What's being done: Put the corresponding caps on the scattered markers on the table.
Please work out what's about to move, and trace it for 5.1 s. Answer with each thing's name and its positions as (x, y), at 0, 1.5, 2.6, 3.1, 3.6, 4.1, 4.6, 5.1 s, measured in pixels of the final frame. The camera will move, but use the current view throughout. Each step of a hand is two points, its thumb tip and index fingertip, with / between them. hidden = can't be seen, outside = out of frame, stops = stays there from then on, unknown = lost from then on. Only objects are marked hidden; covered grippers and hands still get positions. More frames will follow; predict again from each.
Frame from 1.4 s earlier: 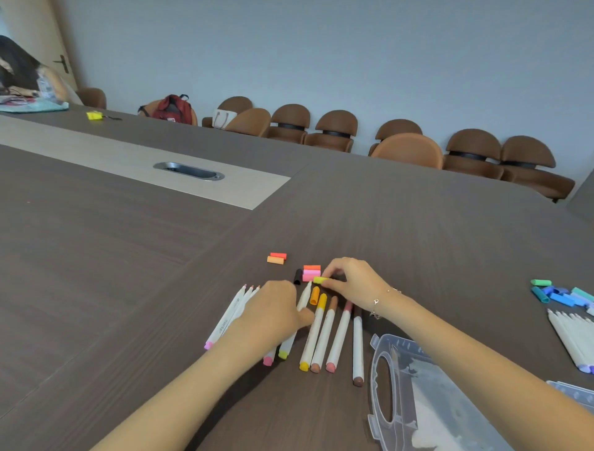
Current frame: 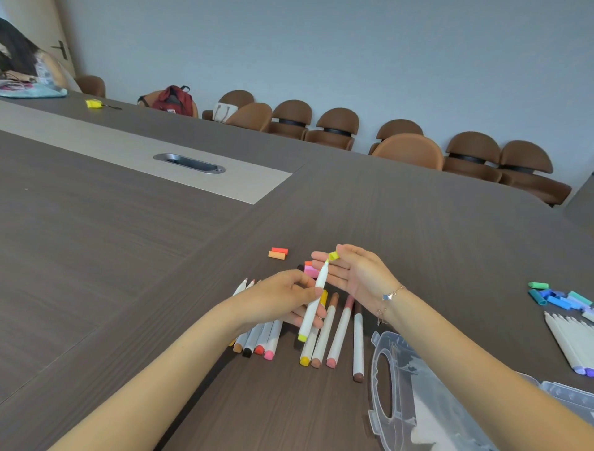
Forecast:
lime-yellow marker: (314, 301) (306, 335) stops
lime-yellow cap: (333, 256) (312, 298) stops
pink marker: (275, 337) (283, 318) (288, 296) (288, 291) (293, 294) (302, 304) (298, 324) (299, 324)
pink cap: (311, 274) (311, 274) (321, 253) (319, 249) (308, 251) (312, 259) (305, 293) (306, 290)
red marker: (265, 335) (265, 335) (265, 335) (265, 335) (265, 335) (265, 335) (272, 308) (262, 268)
left hand: (323, 290)/(324, 295) (287, 303)/(275, 313) (305, 272)/(306, 292) (304, 269)/(306, 283) (306, 271)/(315, 283) (279, 261)/(271, 288) (282, 297)/(268, 305) (274, 258)/(275, 267)
right hand: (333, 247)/(328, 249) (322, 268)/(317, 263) (319, 249)/(313, 241) (321, 249)/(315, 248) (301, 251)/(294, 243) (306, 254)/(297, 254) (302, 277)/(301, 283) (279, 247)/(272, 243)

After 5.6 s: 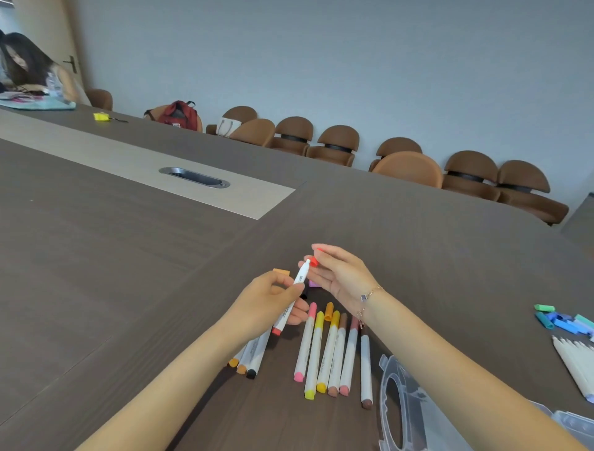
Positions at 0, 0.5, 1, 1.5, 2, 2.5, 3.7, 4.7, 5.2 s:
red marker: (291, 299) (298, 306) (298, 311) (297, 311) (287, 347) stops
red cap: (313, 262) (320, 266) (317, 270) (317, 272) (294, 311) stops
black marker: (260, 349) (260, 349) (260, 349) (260, 349) (260, 349) (272, 322) (281, 310) (274, 348) (277, 348)
black cap: (304, 294) (304, 294) (304, 294) (304, 294) (304, 294) (304, 294) (302, 262) (284, 307) (286, 311)
light orange marker: (249, 353) (249, 353) (249, 353) (249, 353) (249, 353) (249, 353) (249, 353) (249, 353) (257, 330)
left hand: (303, 282)/(303, 286) (310, 290)/(308, 295) (311, 296)/(309, 299) (310, 295)/(316, 306) (283, 328)/(269, 326) (276, 311)/(267, 312) (299, 289)/(301, 289) (268, 314)/(255, 314) (266, 309)/(256, 308)
right hand: (312, 253)/(308, 244) (321, 255)/(317, 247) (318, 259)/(314, 253) (301, 276)/(312, 270) (305, 288)/(306, 284) (332, 270)/(330, 277) (303, 253)/(296, 248) (273, 297)/(275, 293) (295, 262)/(293, 253)

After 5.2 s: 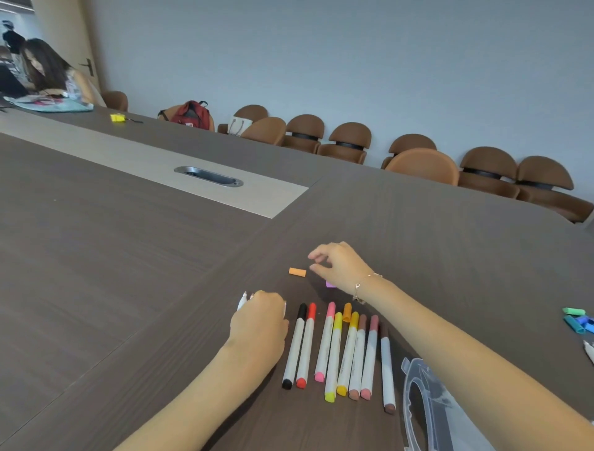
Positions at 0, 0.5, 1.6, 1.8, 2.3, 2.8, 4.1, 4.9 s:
light orange marker: (275, 332) (284, 310) (295, 317) (286, 308) (289, 340) stops
light orange cap: (297, 272) (314, 250) (310, 277) (304, 272) (298, 303) stops
amber-orange marker: (253, 359) (253, 359) (253, 359) (253, 359) (264, 338) (277, 307) (292, 304) (267, 339)
amber-orange cap: (347, 312) (347, 312) (347, 312) (347, 312) (347, 312) (348, 307) (310, 268) (280, 303)
coral marker: hidden hidden hidden (246, 348) (246, 348) (246, 348) hidden (253, 332)
left hand: (283, 310)/(274, 308) (295, 286)/(292, 294) (309, 292)/(312, 293) (269, 259)/(270, 282) (275, 312)/(250, 318) (278, 282)/(268, 297) (304, 281)/(312, 288) (267, 309)/(246, 318)
right hand: (312, 262)/(309, 253) (313, 250)/(311, 250) (307, 263)/(305, 262) (303, 258)/(299, 261) (339, 264)/(329, 265) (338, 310)/(341, 302) (310, 253)/(309, 257) (348, 269)/(342, 268)

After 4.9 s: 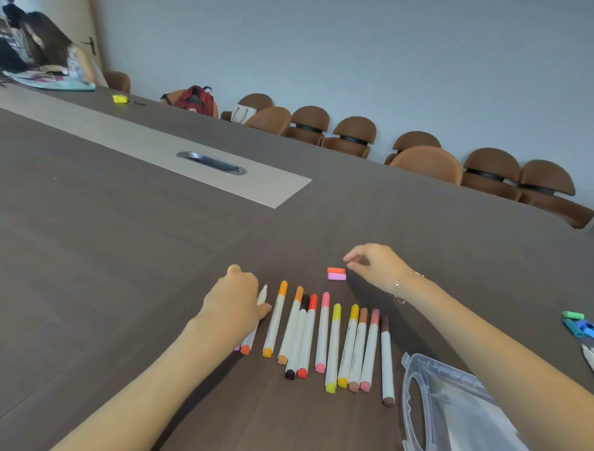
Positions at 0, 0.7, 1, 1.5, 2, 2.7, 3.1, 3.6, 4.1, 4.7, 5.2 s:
coral marker: (254, 320) (278, 290) (287, 296) (276, 296) (264, 318) (269, 325) stops
coral cap: (336, 270) (326, 247) (308, 250) (294, 257) (280, 274) (277, 289) stops
orchid-pink marker: (238, 347) (238, 347) (238, 347) (238, 347) (238, 347) (246, 280) (269, 277) (276, 289) (280, 297) (255, 309) (291, 325)
orchid-pink cap: (337, 276) (337, 276) (337, 276) (337, 276) (337, 276) (330, 272) (309, 247) (302, 257) (281, 261) (268, 283) (309, 295)
left hand: (268, 298)/(247, 306) (292, 271)/(288, 278) (302, 277)/(302, 286) (290, 272)/(297, 280) (263, 292)/(244, 303) (262, 279)/(253, 278) (286, 273)/(279, 273) (292, 278)/(292, 279) (291, 280)/(297, 287) (266, 296)/(249, 319) unknown
right hand: (350, 262)/(344, 261) (324, 240)/(320, 234) (309, 240)/(306, 235) (291, 250)/(297, 252) (272, 267)/(278, 268) (330, 270)/(325, 267) (315, 241)/(305, 243) (306, 246)/(294, 239) (277, 242)/(289, 247) (329, 257)/(320, 262) (538, 331)/(523, 338)

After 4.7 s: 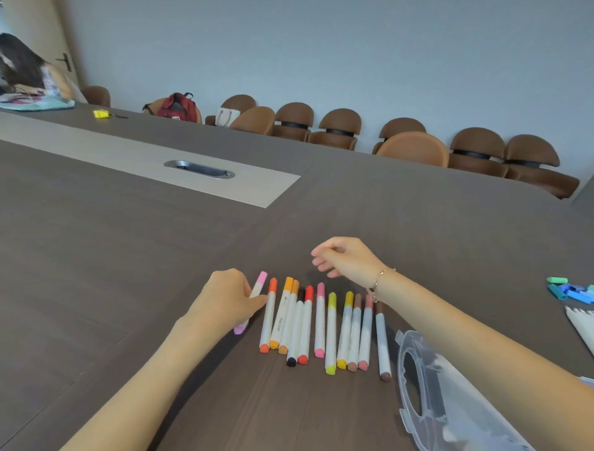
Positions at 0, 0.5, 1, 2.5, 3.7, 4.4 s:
orchid-pink marker: (251, 303) (286, 315) hidden hidden hidden hidden
orchid-pink cap: (262, 278) (301, 285) hidden hidden hidden hidden
right hand: (319, 249)/(311, 254) (516, 296)/(502, 303) outside outside outside outside

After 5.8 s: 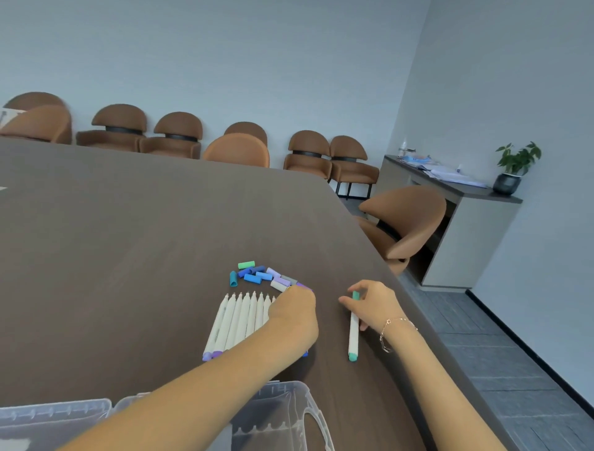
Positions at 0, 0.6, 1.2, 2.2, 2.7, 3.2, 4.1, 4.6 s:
mint green marker: (355, 328) (329, 341) (329, 341) (329, 341) (329, 341) (329, 341) (329, 341) hidden
mint green cap: (355, 297) (340, 296) stops
royal blue marker: hidden (301, 311) (211, 290) (276, 314) (279, 317) (285, 312) (334, 324) hidden
royal blue cap: (244, 272) (244, 272) (241, 272) (292, 259) (289, 268) (280, 268) (328, 291) hidden
sky blue marker: (290, 333) (290, 333) (290, 333) (290, 333) (290, 333) hidden hidden (203, 267)
left hand: (305, 320)/(300, 303) (312, 302)/(298, 300) (218, 281)/(221, 289) (285, 306)/(288, 310) (289, 309)/(290, 312) (290, 304)/(295, 308) (301, 312)/(294, 294) (207, 264)/(212, 272)
right hand: (340, 295)/(345, 287) (340, 281)/(336, 276) (249, 263)/(244, 263) (291, 264)/(284, 255) (292, 260)/(285, 253) (265, 279)/(270, 263) (317, 287)/(325, 273) (241, 272)/(242, 270)

